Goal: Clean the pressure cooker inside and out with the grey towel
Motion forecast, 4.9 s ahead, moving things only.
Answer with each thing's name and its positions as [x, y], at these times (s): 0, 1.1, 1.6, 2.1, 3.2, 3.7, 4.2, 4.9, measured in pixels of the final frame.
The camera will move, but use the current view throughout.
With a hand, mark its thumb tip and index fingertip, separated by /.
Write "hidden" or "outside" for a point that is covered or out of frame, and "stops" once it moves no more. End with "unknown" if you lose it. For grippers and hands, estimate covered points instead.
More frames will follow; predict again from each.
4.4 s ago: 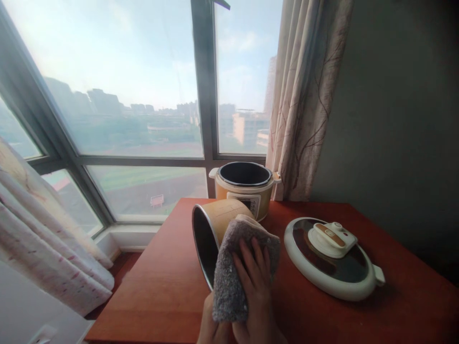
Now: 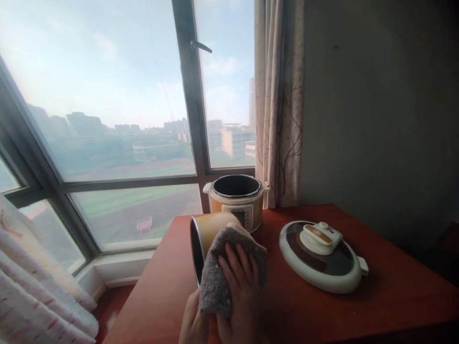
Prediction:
gold inner pot: [217, 250] hidden hidden [218, 252] [212, 247] [212, 248] [212, 253] [213, 259]
grey towel: [229, 269] [228, 228] [230, 257] [232, 266] [231, 274] [225, 251] [219, 227] [221, 247]
right hand: [224, 292]/[219, 258] [206, 222]/[208, 218] [217, 291]/[212, 251] [226, 296]/[219, 261] [222, 313]/[222, 272] [213, 275]/[207, 240] [200, 223]/[201, 217] [210, 278]/[204, 244]

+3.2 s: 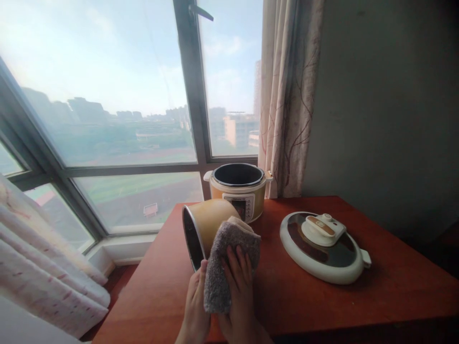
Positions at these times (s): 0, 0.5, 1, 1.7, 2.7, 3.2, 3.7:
gold inner pot: [211, 235] [210, 237] [210, 241] [211, 246] [218, 250] [217, 247] [216, 243]
grey towel: [229, 262] [223, 240] [218, 215] [219, 236] [229, 221] [228, 211] [221, 218]
left hand: [204, 268]/[211, 267] [202, 247]/[209, 243] unknown
right hand: [219, 299]/[220, 260] [210, 263]/[205, 228] [198, 211]/[199, 205] [208, 266]/[201, 232] [215, 224]/[204, 203] [211, 205]/[213, 201] [207, 236]/[204, 207]

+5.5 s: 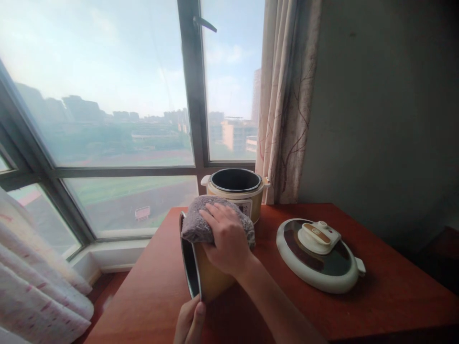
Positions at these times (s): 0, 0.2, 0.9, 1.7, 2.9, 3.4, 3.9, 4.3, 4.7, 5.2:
gold inner pot: [212, 258] [210, 250] [206, 255] [209, 253] [183, 262] [192, 266] [187, 263] [188, 262] [183, 260] [185, 263]
grey towel: [217, 223] [220, 257] [221, 240] [215, 215] [235, 255] [232, 222] [210, 275] [218, 217] [229, 243] [218, 276]
left hand: [200, 303]/[205, 299] [200, 291]/[206, 295] [202, 298]/[208, 295] [196, 300]/[196, 296] [149, 279]/[156, 265] [158, 284]/[170, 284] [163, 277]/[171, 275] [155, 272]/[162, 268] [153, 278]/[159, 266] [162, 281]/[169, 270]
right hand: [202, 239]/[199, 213] [213, 292]/[208, 255] [211, 261]/[202, 231] [199, 212]/[200, 206] [235, 247]/[227, 240] [231, 218]/[228, 210] [195, 332]/[182, 284] [214, 231]/[213, 204] [228, 244]/[229, 224] [212, 291]/[210, 268]

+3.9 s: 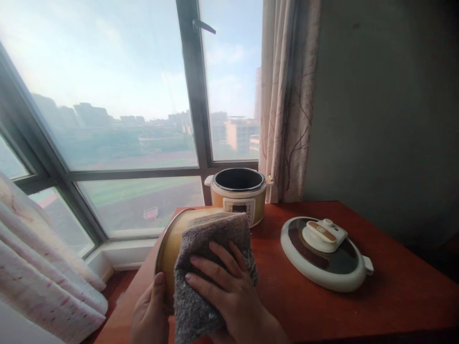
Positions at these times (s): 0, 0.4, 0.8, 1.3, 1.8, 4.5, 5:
gold inner pot: [192, 260] [193, 259] [189, 258] [191, 260] hidden [190, 261] [206, 266]
grey towel: [214, 271] [221, 216] [233, 241] [222, 272] [218, 226] hidden hidden
left hand: [170, 274]/[178, 272] [162, 268]/[169, 265] [161, 274]/[166, 263] [169, 277]/[175, 266] unknown
right hand: [201, 325]/[187, 279] [218, 229]/[216, 203] [232, 242]/[233, 222] [217, 287]/[214, 265] [213, 222]/[212, 201] unknown

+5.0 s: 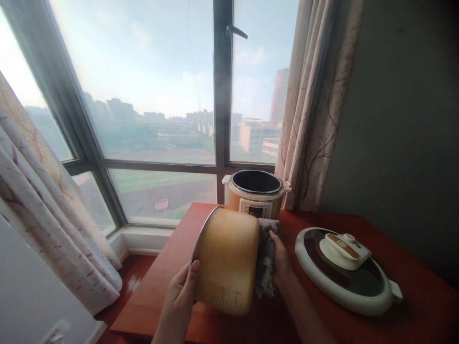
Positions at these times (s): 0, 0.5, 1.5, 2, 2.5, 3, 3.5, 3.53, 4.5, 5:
gold inner pot: [225, 260] [236, 263] [202, 243] [220, 246] [259, 263] [255, 266] [259, 268] [259, 268] [258, 165] [257, 161]
grey towel: hidden [273, 248] [256, 281] [260, 285] [259, 267] stops
left hand: [200, 263]/[204, 284] [214, 268]/[218, 282] [181, 253]/[183, 266] [204, 264]/[201, 283] [282, 324]/[267, 318] [212, 236]/[210, 238] [224, 241]/[214, 258] [225, 241]/[214, 257] [224, 148]/[222, 153] [233, 150]/[232, 154]

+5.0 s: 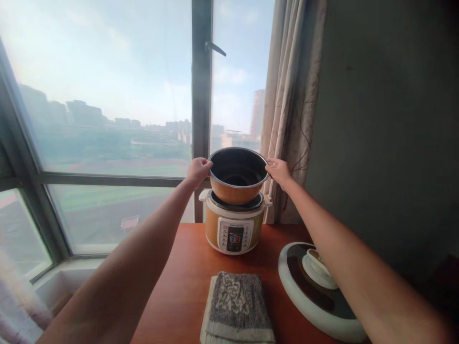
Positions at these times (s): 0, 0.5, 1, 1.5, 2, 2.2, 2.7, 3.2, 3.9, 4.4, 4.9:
gold inner pot: [238, 176] [238, 188] [237, 194] [237, 199] [237, 202] [237, 205] [239, 211] stops
gold and white pressure cooker body: [235, 225] [235, 225] [235, 225] [235, 225] [237, 234] [237, 240] [239, 248] [237, 248] [237, 244] stops
left hand: [212, 165]/[210, 169] [215, 180]/[213, 180] [212, 191]/[215, 188] [213, 198]/[214, 195] [213, 200]/[214, 199] [211, 203]/[212, 201] [209, 205]/[212, 206] [210, 204]/[211, 201] [197, 208]/[201, 209] [196, 208]/[197, 200] [202, 204]/[202, 202]
right hand: [265, 168]/[266, 161] [263, 177]/[262, 171] [262, 189]/[259, 183] [262, 197]/[259, 192] [263, 201]/[261, 198] [265, 204]/[262, 201] [268, 208]/[264, 205] [267, 207]/[264, 202] [316, 245]/[316, 243] [311, 257]/[316, 253] [318, 247]/[320, 248]

